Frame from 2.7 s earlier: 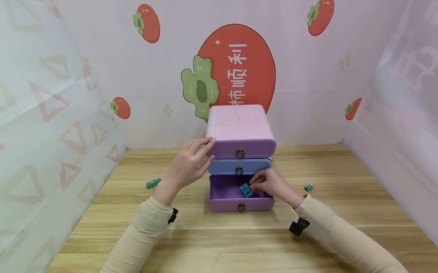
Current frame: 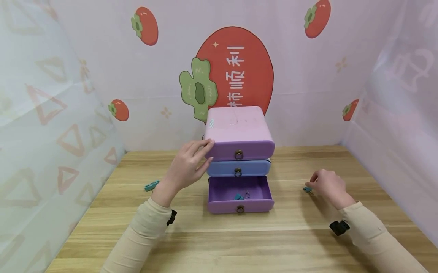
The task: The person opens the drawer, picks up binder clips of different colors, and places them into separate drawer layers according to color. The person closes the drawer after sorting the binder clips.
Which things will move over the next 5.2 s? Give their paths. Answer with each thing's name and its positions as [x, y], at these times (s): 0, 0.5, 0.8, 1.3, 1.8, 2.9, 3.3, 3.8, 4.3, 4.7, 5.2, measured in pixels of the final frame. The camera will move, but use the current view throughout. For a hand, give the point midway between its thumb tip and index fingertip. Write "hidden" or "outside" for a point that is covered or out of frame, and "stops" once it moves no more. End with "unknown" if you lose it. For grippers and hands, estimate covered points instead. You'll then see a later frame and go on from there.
small teal binder clip: [308, 190] [307, 189] [306, 189] [305, 189] [303, 186] [285, 185] [275, 185] [264, 187] [257, 189] [254, 194] [254, 196]
right hand: [307, 186] [308, 189] [308, 190] [306, 190] [304, 188] [287, 186] [276, 186] [265, 186] [258, 187] [253, 189] [254, 191]

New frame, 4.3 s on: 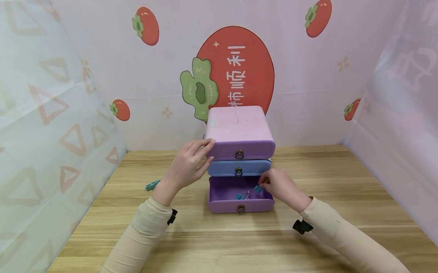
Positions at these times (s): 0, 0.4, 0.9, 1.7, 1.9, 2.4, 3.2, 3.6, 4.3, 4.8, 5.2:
small teal binder clip: [258, 189] [255, 193] [254, 196] stops
left hand: [210, 150] [210, 150] [210, 150] [210, 150] [210, 150] [210, 150] [210, 151] [210, 151] [203, 152] [188, 158] [174, 164]
right hand: [258, 186] [254, 189] [254, 191] [254, 190] [253, 190] [254, 185] [267, 162] [268, 145] [263, 143] stops

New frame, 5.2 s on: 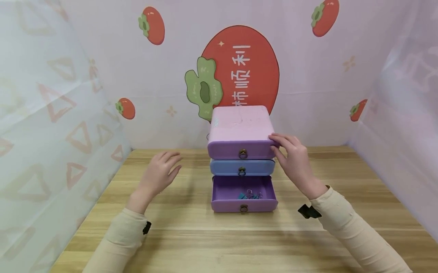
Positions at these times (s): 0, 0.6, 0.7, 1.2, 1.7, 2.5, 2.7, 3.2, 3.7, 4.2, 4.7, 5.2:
large teal binder clip: [157, 184] [157, 184] [157, 184] [159, 182] [164, 184] [200, 178] [208, 179] [221, 183] [223, 183] [223, 187] [225, 191] [225, 191]
left hand: [178, 163] [160, 176] [158, 178] [151, 185] [155, 179] [191, 174] [199, 176] [213, 180] [215, 181] [216, 183] [217, 185] [227, 190]

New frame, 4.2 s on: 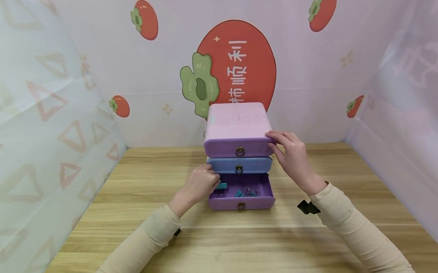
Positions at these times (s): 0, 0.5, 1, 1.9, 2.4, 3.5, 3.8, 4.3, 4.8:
purple drawer with ring pull: [241, 196] [241, 196] [241, 196] [241, 196] [241, 196] [240, 191] [240, 189] [240, 184] [239, 181]
left hand: [213, 182] [213, 184] [225, 189] [241, 213] [239, 213] [238, 207] [235, 204] [236, 194] [237, 193]

